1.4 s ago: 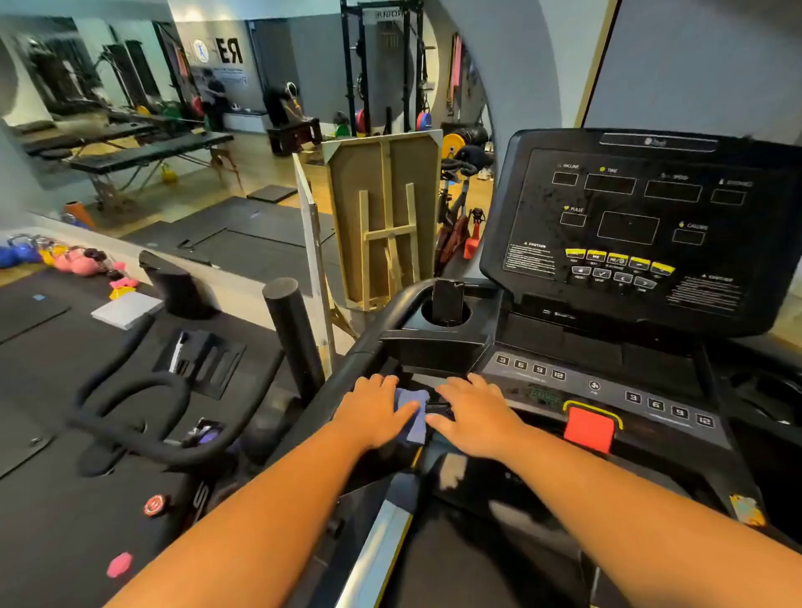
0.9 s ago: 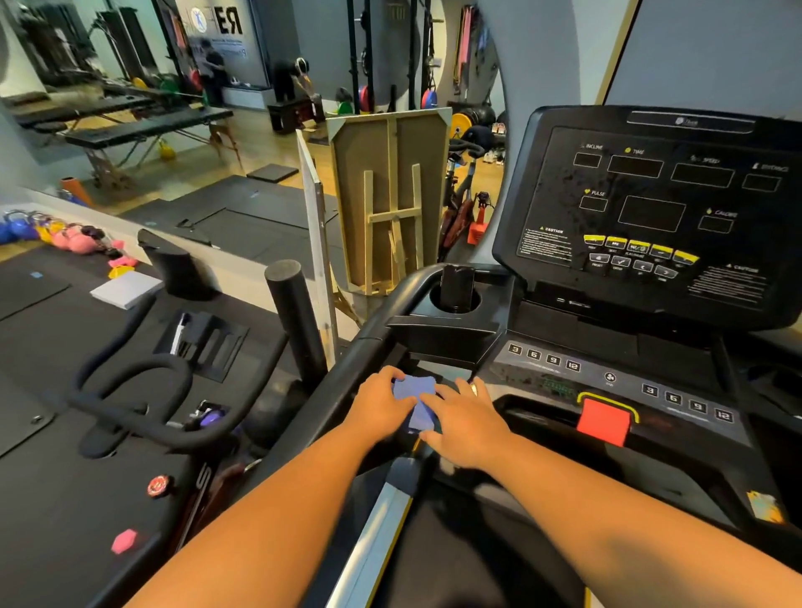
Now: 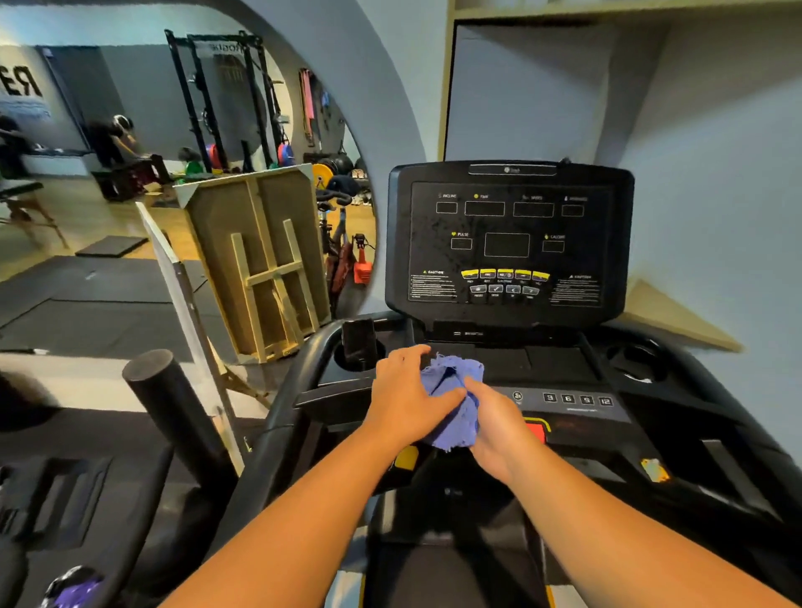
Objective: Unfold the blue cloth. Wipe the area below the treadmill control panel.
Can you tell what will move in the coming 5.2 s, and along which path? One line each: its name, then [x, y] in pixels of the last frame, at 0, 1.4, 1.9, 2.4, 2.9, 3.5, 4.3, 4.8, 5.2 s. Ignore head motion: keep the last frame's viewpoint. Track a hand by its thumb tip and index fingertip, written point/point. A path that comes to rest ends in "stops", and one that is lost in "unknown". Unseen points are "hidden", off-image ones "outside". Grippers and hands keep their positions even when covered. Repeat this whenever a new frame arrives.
blue cleaning cloth: [454, 399] [679, 358] [647, 406] [627, 385] [456, 409] [491, 402] [452, 441] [450, 422] [471, 408]
left hand: [461, 387]/[428, 347] [697, 314]/[686, 316] [647, 369]/[629, 359] [435, 373]/[436, 378] [387, 418]/[392, 435] [387, 426]/[392, 448] [387, 429]/[386, 457] stops
right hand: [465, 381]/[446, 388] [759, 304]/[673, 316] [712, 365]/[639, 362] [619, 386]/[613, 404] [437, 443]/[450, 397] [462, 430]/[484, 389] [463, 484]/[451, 423] [451, 472]/[442, 411] [468, 457]/[462, 399]

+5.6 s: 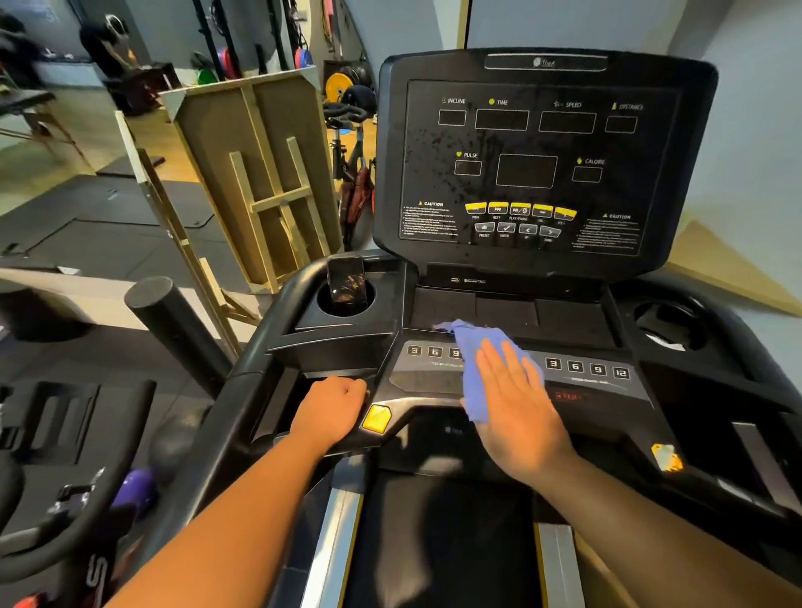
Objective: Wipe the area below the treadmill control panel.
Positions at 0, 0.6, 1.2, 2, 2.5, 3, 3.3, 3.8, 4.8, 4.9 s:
blue cleaning cloth: [493, 367] [583, 372] [614, 377] [529, 381] [536, 376] [498, 363] [631, 372] [463, 345] [570, 337] [582, 340]
right hand: [480, 410]/[487, 352] [550, 406]/[576, 364] [578, 400]/[609, 355] [525, 423]/[529, 368] [518, 408]/[526, 359] [475, 402]/[487, 347] [601, 393]/[632, 346] [457, 377]/[451, 329] [560, 355]/[562, 310] [563, 360]/[578, 314]

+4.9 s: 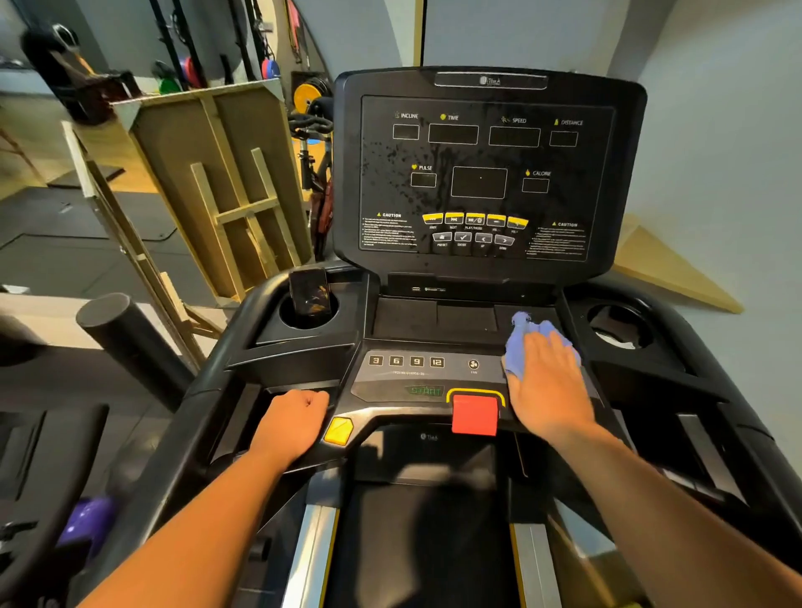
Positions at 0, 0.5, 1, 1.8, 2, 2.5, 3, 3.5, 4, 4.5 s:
blue cleaning cloth: [534, 346] [393, 405] [398, 411] [455, 391] [494, 405] [492, 402] [592, 409] [604, 433] [587, 419] [578, 392]
right hand: [517, 366]/[530, 321] [408, 449]/[388, 391] [419, 457]/[397, 400] [441, 427]/[446, 373] [505, 456]/[495, 394] [486, 440]/[478, 389] [566, 454]/[585, 397] [559, 473]/[596, 426] [544, 442]/[576, 406] [537, 405]/[559, 372]

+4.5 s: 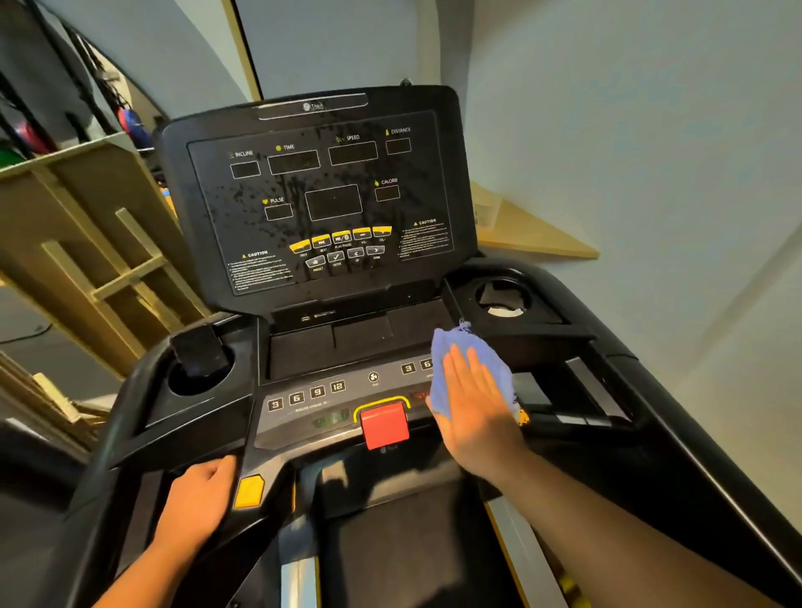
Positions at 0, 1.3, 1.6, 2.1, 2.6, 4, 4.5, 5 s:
blue cleaning cloth: [470, 374] [432, 408] [413, 397] [396, 407] [352, 402] [328, 419] [321, 430] [315, 374]
left hand: [225, 461]/[232, 498] [224, 460]/[225, 494] [224, 461]/[229, 497] [223, 458]/[231, 492] [223, 459]/[229, 495] [226, 463]/[224, 498] [209, 392]/[216, 385] [229, 373]/[238, 371]
right hand: [437, 397]/[451, 360] [410, 462]/[408, 400] [388, 452]/[388, 391] [367, 458]/[367, 402] [334, 452]/[331, 400] [307, 474]/[301, 415] [302, 466]/[292, 409] [313, 349]/[313, 364]

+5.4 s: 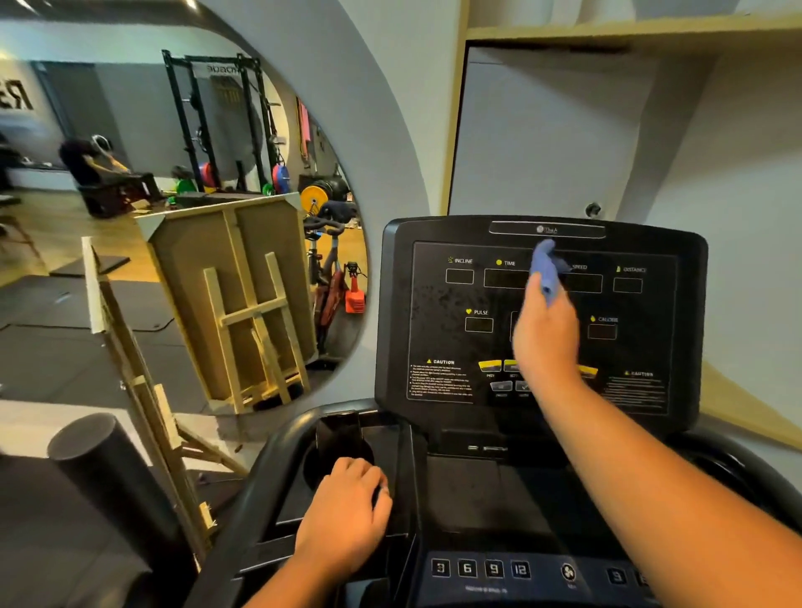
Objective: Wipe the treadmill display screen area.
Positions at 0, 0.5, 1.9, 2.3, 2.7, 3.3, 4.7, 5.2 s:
blue cleaning cloth: [546, 270] [430, 349] [408, 289] [410, 251] [407, 382] [485, 268] [513, 254] [474, 238]
right hand: [529, 274]/[534, 276] [436, 395]/[414, 346] [401, 340]/[384, 290] [414, 296]/[391, 250] [424, 432]/[389, 394] [451, 306]/[457, 257] [497, 292]/[492, 243] [461, 276]/[457, 223]

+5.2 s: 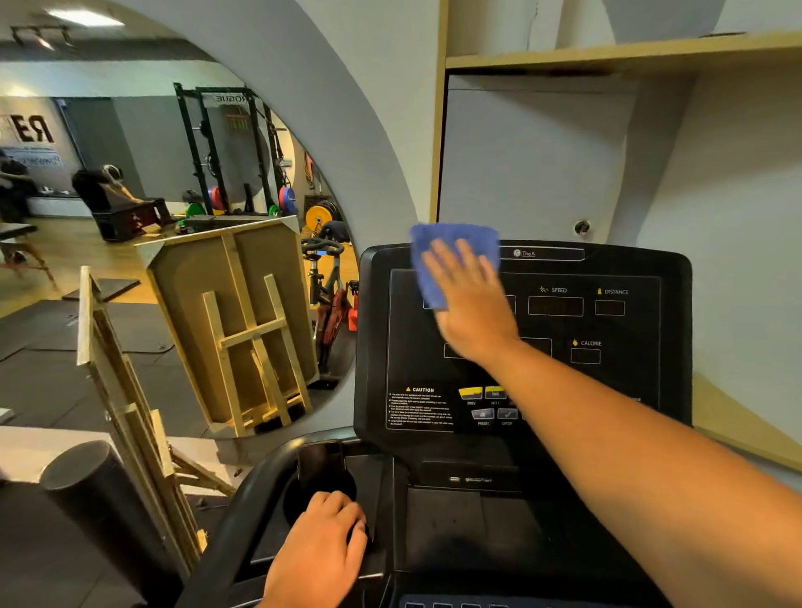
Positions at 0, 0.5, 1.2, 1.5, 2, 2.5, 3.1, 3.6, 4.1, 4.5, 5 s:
blue cleaning cloth: [454, 265] [479, 354] [568, 329] [549, 310] [650, 302] [667, 296] [636, 372] [640, 393] [637, 402] [652, 391] [531, 437]
right hand: [442, 303]/[435, 251] [491, 401]/[463, 353] [586, 374]/[551, 327] [504, 347]/[527, 299] [603, 331]/[632, 287] [638, 339]/[660, 288] [585, 408]/[618, 356] [595, 439]/[612, 380] [596, 448]/[611, 388] [615, 438]/[631, 378] [561, 482]/[511, 447]

